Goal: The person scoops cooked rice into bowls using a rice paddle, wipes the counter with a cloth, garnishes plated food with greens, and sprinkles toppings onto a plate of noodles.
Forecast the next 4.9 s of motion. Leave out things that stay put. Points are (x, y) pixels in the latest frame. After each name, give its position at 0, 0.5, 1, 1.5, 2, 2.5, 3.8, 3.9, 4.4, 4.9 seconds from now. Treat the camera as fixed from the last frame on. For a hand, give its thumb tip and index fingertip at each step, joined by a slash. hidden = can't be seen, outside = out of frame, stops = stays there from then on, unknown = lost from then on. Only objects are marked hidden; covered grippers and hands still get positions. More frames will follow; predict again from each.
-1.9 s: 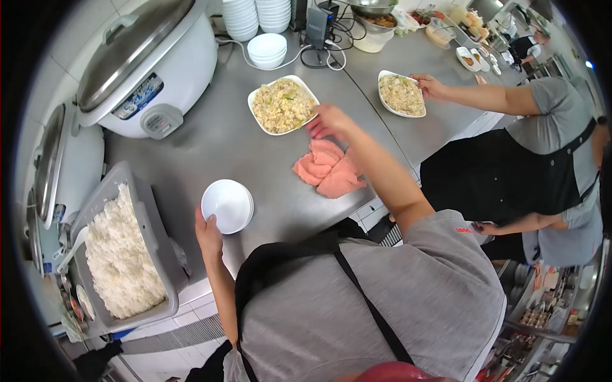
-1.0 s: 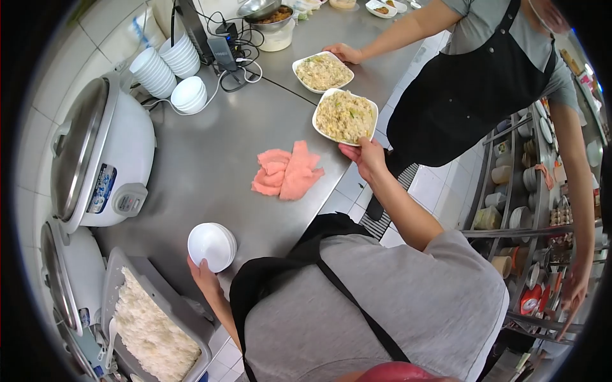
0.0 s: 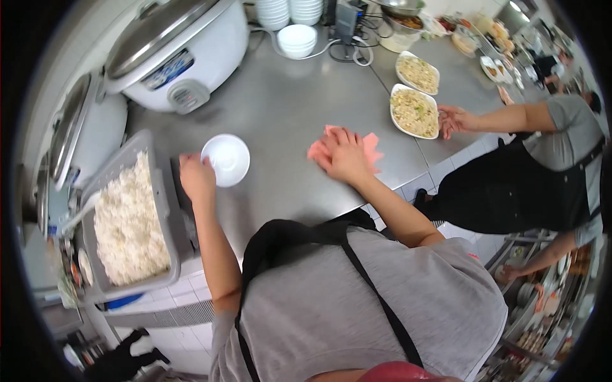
pink cloth: (344, 151) (319, 122) (300, 180) (435, 206) (317, 148) stops
small white bowl: (226, 159) (200, 160) (225, 225) (231, 216) (235, 197) stops
small white bowl: hidden hidden (230, 230) (239, 212) (248, 194) stops
steel rice cooker lid: (69, 126) (69, 126) (69, 126) (69, 126) (69, 126) (69, 126) (70, 127) (71, 108) (143, 23) (162, 22)
left hand: (204, 154)/(198, 152) (181, 163)/(176, 162) (207, 228)/(203, 231) (213, 214)/(210, 218) (213, 205)/(210, 208) (140, 272)/(136, 262) (74, 264)/(75, 261) (71, 255)/(72, 252) (70, 208)/(74, 212) (69, 207)/(68, 206)
right hand: (321, 149)/(325, 132) (302, 119)/(300, 107) (297, 190)/(283, 179) (420, 185)/(424, 181) (224, 174)/(216, 145) (165, 119)/(168, 115) (53, 115)/(58, 101) (55, 92)/(57, 80) (112, 7)/outside (134, 10)/outside

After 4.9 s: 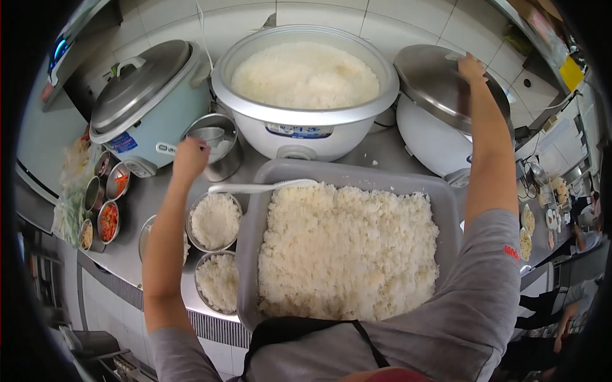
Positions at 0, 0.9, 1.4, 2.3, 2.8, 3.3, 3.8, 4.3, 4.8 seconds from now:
small white bowl: (478, 267) (478, 267) (476, 261) (182, 239) (186, 115) (255, 59) (252, 50) (222, 62) (285, 49)
white rice paddle: (212, 148) (445, 182) (477, 235) (350, 65) (346, 87) (325, 44) (297, 94) (321, 88) (310, 39)
left hand: (209, 147)/(204, 144) (405, 287)/(417, 271) (425, 296)/(429, 281) (132, 253)/(171, 209) (143, 112)/(190, 92) (230, 38)/(247, 46) (219, 39)/(249, 42) (190, 51)/(220, 47) (251, 42)/(279, 42)
right hand: (459, 61)/(463, 56) (454, 230)/(448, 223) (484, 253)/(488, 252) (363, 62)/(359, 51) (351, 90)/(345, 80) (335, 44)/(337, 40) (308, 86)/(298, 79) (332, 83)/(335, 90) (320, 43)/(319, 38)

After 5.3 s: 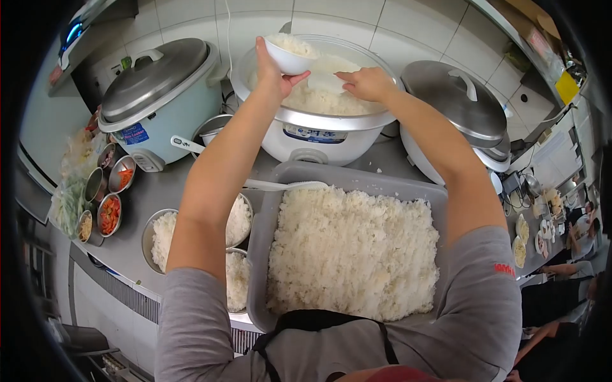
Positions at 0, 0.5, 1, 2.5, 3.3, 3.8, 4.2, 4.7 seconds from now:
small white bowl: (291, 53) (278, 56) (272, 61) (361, 257) (355, 251) (353, 251) (341, 247) (334, 240)
white rice paddle: (333, 82) (345, 99) (346, 63) (375, 235) (367, 226) (366, 251) (354, 235) (341, 243)
left hand: (258, 35)/(281, 45) (246, 39)/(268, 45) (240, 51)/(263, 49) (330, 208)/(355, 204) (329, 206)/(351, 204) (313, 196)/(359, 200) (319, 201)/(344, 197) (296, 199)/(329, 192)
right hand: (349, 84)/(342, 74) (356, 103)/(345, 92) (358, 68)/(353, 62) (389, 266)/(387, 245) (404, 244)/(386, 237) (406, 251)/(390, 258) (400, 251)/(377, 246) (389, 260)/(363, 251)

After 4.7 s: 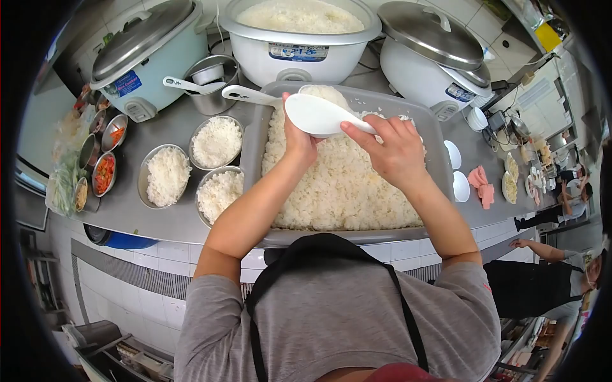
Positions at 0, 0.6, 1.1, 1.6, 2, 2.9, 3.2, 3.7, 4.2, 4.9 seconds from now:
small white bowl: (320, 110) (323, 110) (322, 112) (324, 113) (331, 118) (497, 170) (494, 164) (499, 155) stops
small white bowl: (452, 155) (452, 155) (452, 155) (452, 155) (452, 155) (452, 155) (452, 155) (452, 155) (419, 133) (314, 104)
white rice paddle: (327, 117) (346, 100) (345, 110) (362, 115) (421, 119) (511, 185) (505, 176) (459, 139) (429, 102) (286, 18)
left hand: (284, 92)/(314, 93) (284, 90)/(319, 82) (292, 93)/(327, 93) (292, 87)/(328, 87) (305, 95)/(341, 96) (353, 164)/(359, 135) (382, 159)/(384, 134) (407, 145)/(400, 158) (402, 122)/(397, 114) (272, 95)/(304, 87)
right hand: (375, 135)/(349, 119) (378, 126)/(368, 100) (378, 140)/(367, 121) (390, 143)/(380, 123) (396, 135)/(386, 130) (506, 179)/(501, 177) (502, 169)/(498, 166) (460, 153)/(460, 155) (427, 120)/(424, 122) (292, 18)/(280, 12)

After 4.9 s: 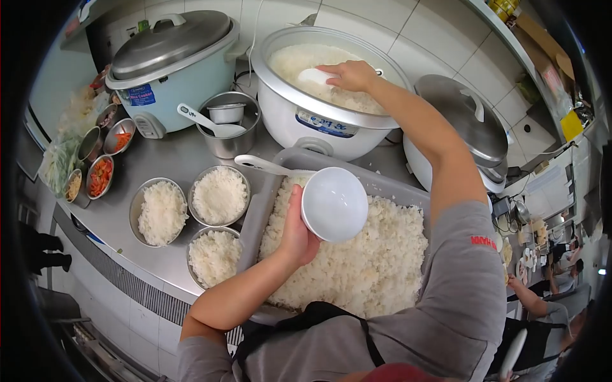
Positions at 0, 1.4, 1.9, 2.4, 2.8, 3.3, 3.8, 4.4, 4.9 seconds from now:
small white bowl: (334, 204) (320, 46) (299, 40) (320, 50) (340, 55) (326, 42) (342, 148) (358, 220) (356, 222)
white rice paddle: (323, 76) (357, 89) (346, 96) (363, 35) (358, 49) (408, 73) (464, 110) (408, 220) (413, 214)
left hand: (291, 183)/(326, 178) (298, 24)/(315, 35) (274, 19)/(292, 27) (297, 30)/(317, 37) (318, 36)/(334, 44) (298, 25)/(316, 31) (305, 122)/(346, 116) (329, 202)/(360, 189) (333, 199)/(359, 193)
right hand: (330, 79)/(319, 66) (370, 89)/(357, 78) (356, 98)/(344, 94) (377, 40)/(373, 35) (375, 70)/(373, 54) (382, 78)/(381, 77) (446, 132)/(437, 133) (398, 246)/(405, 232) (403, 251)/(414, 228)

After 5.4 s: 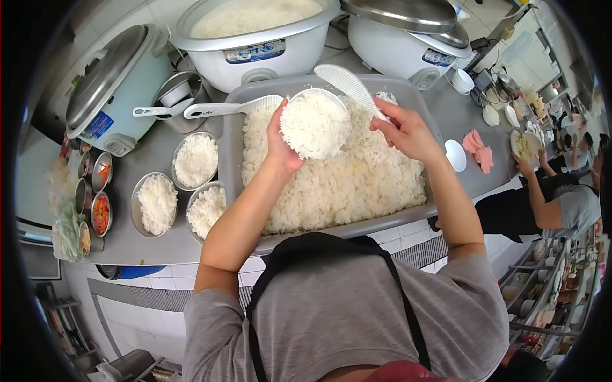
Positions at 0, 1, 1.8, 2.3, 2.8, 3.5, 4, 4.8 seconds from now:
small white bowl: (315, 124) (311, 121) (293, 107) (300, 107) (306, 115) (350, 120) (475, 121) (488, 106)
white rice paddle: (352, 91) (322, 97) (327, 108) (330, 86) (347, 69) (385, 115) (493, 133) (462, 147)
left hand: (284, 99)/(314, 94) (280, 104)/(307, 101) (251, 104)/(285, 85) (246, 96)/(292, 81) (263, 92)/(304, 85) (293, 104)/(325, 104) (329, 132)/(332, 125) (313, 123)/(310, 130)
right hand: (376, 126)/(368, 97) (366, 111)/(344, 99) (326, 145)/(336, 115) (359, 121)/(352, 91) (364, 99)/(357, 69) (376, 123)/(356, 129) (486, 129)/(478, 128) (457, 160)/(459, 163)

